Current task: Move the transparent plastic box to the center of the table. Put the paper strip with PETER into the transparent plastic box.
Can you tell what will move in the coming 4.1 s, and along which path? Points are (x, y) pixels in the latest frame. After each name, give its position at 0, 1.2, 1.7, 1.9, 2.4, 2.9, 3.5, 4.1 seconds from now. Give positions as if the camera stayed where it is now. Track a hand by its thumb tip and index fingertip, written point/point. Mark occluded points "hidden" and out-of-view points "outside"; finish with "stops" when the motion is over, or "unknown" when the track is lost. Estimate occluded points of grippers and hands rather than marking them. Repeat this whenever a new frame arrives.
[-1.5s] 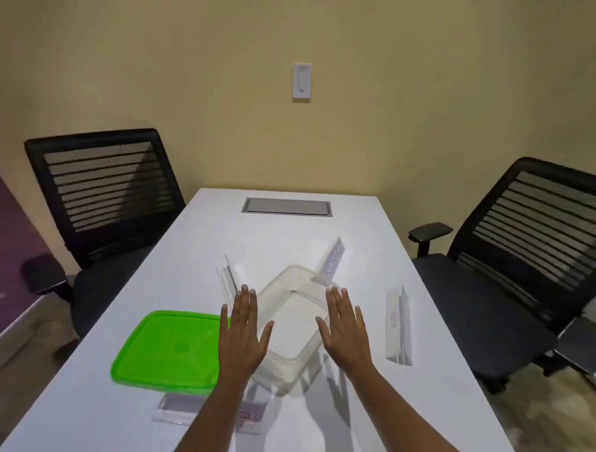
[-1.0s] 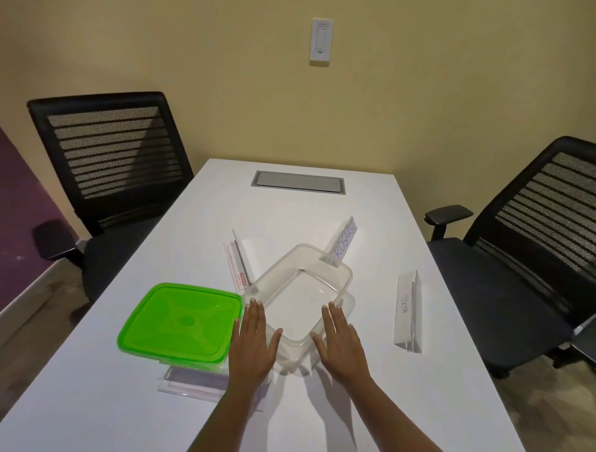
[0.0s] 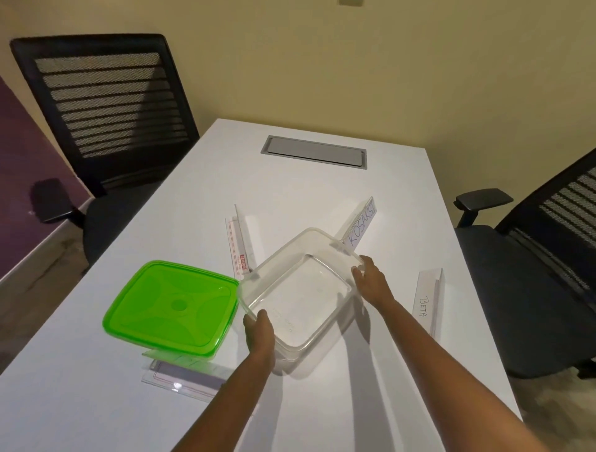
transparent plastic box: (302, 294) (317, 307) stops
PETER name strip: (189, 376) (189, 376) (189, 376) (189, 376) (203, 393) (188, 386) (197, 346) (308, 281)
left hand: (261, 315)/(253, 315) (256, 279)/(260, 283) (226, 304)/(230, 296) (200, 335)/(194, 315) (186, 366)/(155, 351) (121, 396)/(106, 382) (123, 356)/(127, 347) (243, 262)/(245, 252)
right hand: (356, 268)/(360, 259) (375, 329)/(379, 325) (363, 361)/(358, 360) (328, 381)/(320, 379) (257, 381)/(253, 395) (242, 402)/(245, 374) (264, 348)/(255, 318) (367, 285)/(366, 269)

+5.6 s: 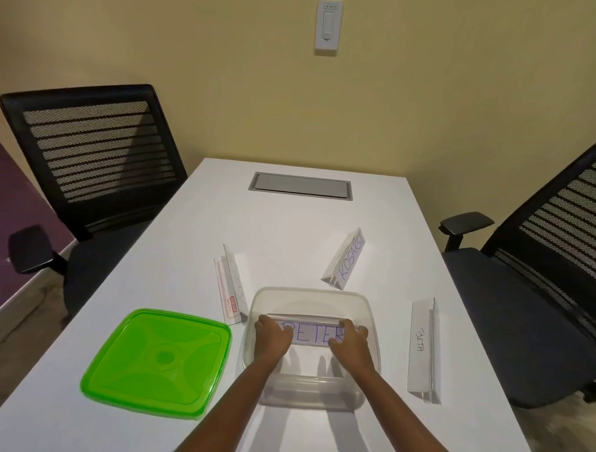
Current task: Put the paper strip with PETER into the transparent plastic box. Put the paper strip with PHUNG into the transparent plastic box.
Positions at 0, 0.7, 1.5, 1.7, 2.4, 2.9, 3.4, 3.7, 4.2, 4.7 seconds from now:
PHUNSUK name strip: (425, 349) (425, 349) (425, 349) (425, 349) (427, 348) (438, 367) (487, 348) (461, 377) (390, 398) (375, 380)
left hand: (287, 326)/(267, 321) (324, 344)/(333, 326) (416, 406)/(409, 377) (426, 399)/(415, 377) (418, 386)/(422, 387) (437, 392)/(438, 393) (446, 371)/(474, 400) (396, 341)/(428, 380) (388, 333)/(423, 358) (346, 318)/(382, 339)
right hand: (331, 339)/(339, 323) (376, 358)/(361, 352) (454, 420)/(453, 397) (450, 400)/(455, 380) (429, 388)/(437, 373) (437, 400)/(426, 401) (476, 374)/(497, 346) (483, 411)/(488, 374) (428, 410)/(419, 386) outside/(381, 429)

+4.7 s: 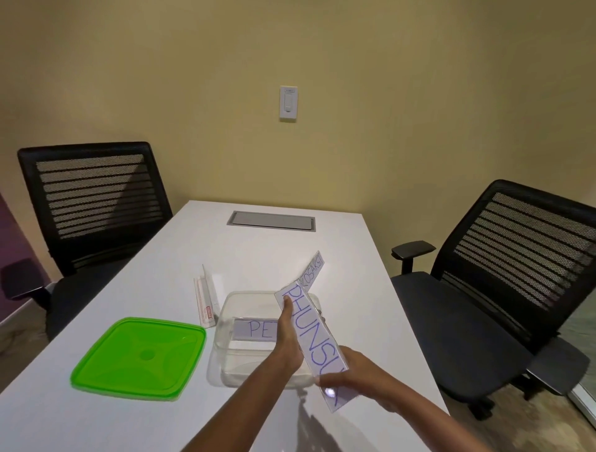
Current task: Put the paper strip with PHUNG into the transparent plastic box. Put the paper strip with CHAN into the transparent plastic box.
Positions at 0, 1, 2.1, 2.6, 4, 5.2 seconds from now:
PHUNSUK name strip: (315, 345) (273, 316) (269, 351) stops
CHAN name strip: (205, 297) (205, 297) (205, 297) (205, 297) (204, 294) (257, 259)
left hand: (290, 295)/(316, 308) (247, 323)/(247, 302) (243, 355)/(242, 342) (242, 354)/(240, 343) (213, 316)/(215, 318) (244, 296)/(250, 299)
right hand: (314, 382)/(311, 363) (302, 327)/(289, 296) (297, 355)/(290, 341) (299, 349)/(295, 348) (230, 304)/(236, 285) (244, 276)/(242, 280)

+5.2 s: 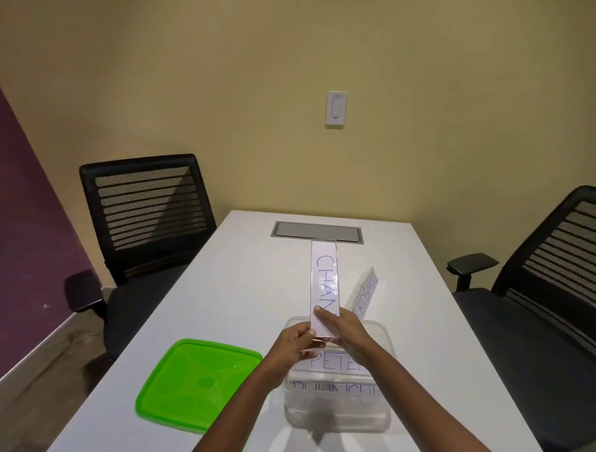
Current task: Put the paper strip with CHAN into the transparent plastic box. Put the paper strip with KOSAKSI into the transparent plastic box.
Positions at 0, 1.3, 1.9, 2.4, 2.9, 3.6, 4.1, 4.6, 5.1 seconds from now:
CHAN name strip: (325, 288) (354, 359) (339, 382) (335, 387) (344, 386) stops
left hand: (315, 331)/(322, 335) (316, 370)/(317, 341) (299, 385)/(299, 369) (299, 379)/(300, 370) (328, 359)/(324, 345) (340, 304)/(332, 301) (342, 301)/(348, 307) (341, 300)/(342, 304) (338, 292)/(341, 289)
right hand: (313, 308)/(310, 311) (383, 363)/(367, 337) (369, 384)/(352, 361) (363, 389)/(351, 372) (354, 351)/(351, 351) (367, 304)/(362, 294) (361, 310)/(354, 300) (350, 312)/(347, 301) (358, 300)/(352, 285)

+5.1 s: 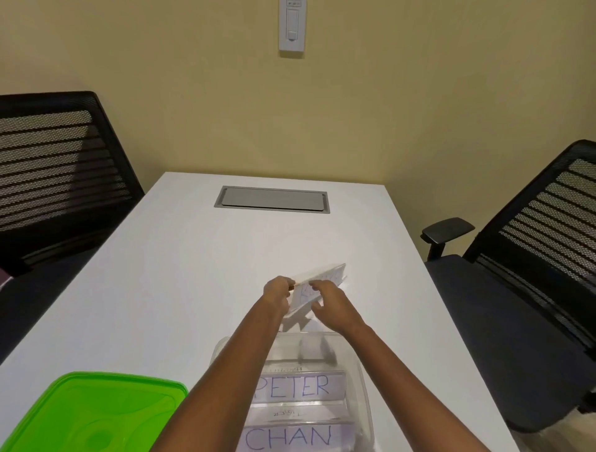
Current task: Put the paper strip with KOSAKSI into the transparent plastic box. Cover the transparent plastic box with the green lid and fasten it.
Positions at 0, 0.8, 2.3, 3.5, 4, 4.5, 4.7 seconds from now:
green plastic lid: (101, 427) (101, 427) (101, 427) (101, 427) (101, 427) (111, 440) (117, 445)
KOSAKSI name strip: (315, 288) (320, 324) (288, 382) stops
left hand: (292, 289)/(294, 289) (255, 303)/(259, 321) (239, 376)/(235, 371) (185, 432)/(190, 375) outside outside outside
right hand: (317, 302)/(310, 280) (377, 311)/(382, 302) (324, 381)/(322, 382) (220, 447)/(220, 400) outside outside outside

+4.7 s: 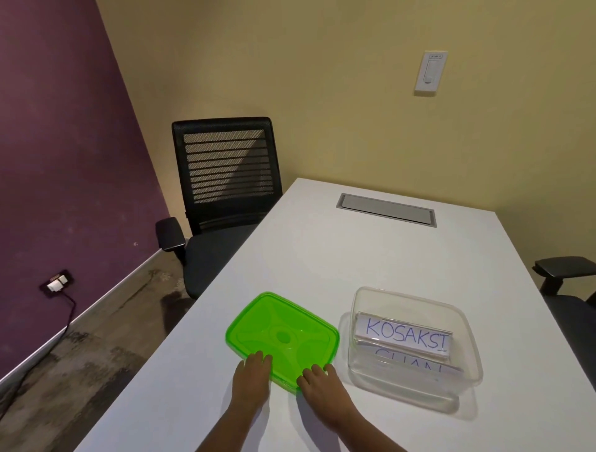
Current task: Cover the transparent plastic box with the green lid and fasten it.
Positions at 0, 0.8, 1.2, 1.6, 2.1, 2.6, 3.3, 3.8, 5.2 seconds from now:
green plastic lid: (283, 338) (293, 317) (354, 301) (395, 281) (408, 314) (406, 325) stops
left hand: (269, 378)/(264, 352) (243, 301)/(232, 296) (295, 284)/(301, 292) (335, 278)/(344, 287) (351, 309)/(351, 305) (351, 316)/(348, 320) (357, 338)/(346, 336) (359, 343)/(343, 343) (415, 362)/(404, 370)
right hand: (308, 432)/(312, 413) (347, 298)/(341, 304) (434, 269)/(421, 266) (467, 304)/(465, 292) (471, 340)/(474, 340) (468, 346)/(477, 344) (468, 368)/(469, 369) (467, 371)/(463, 378) (470, 368)/(467, 379)

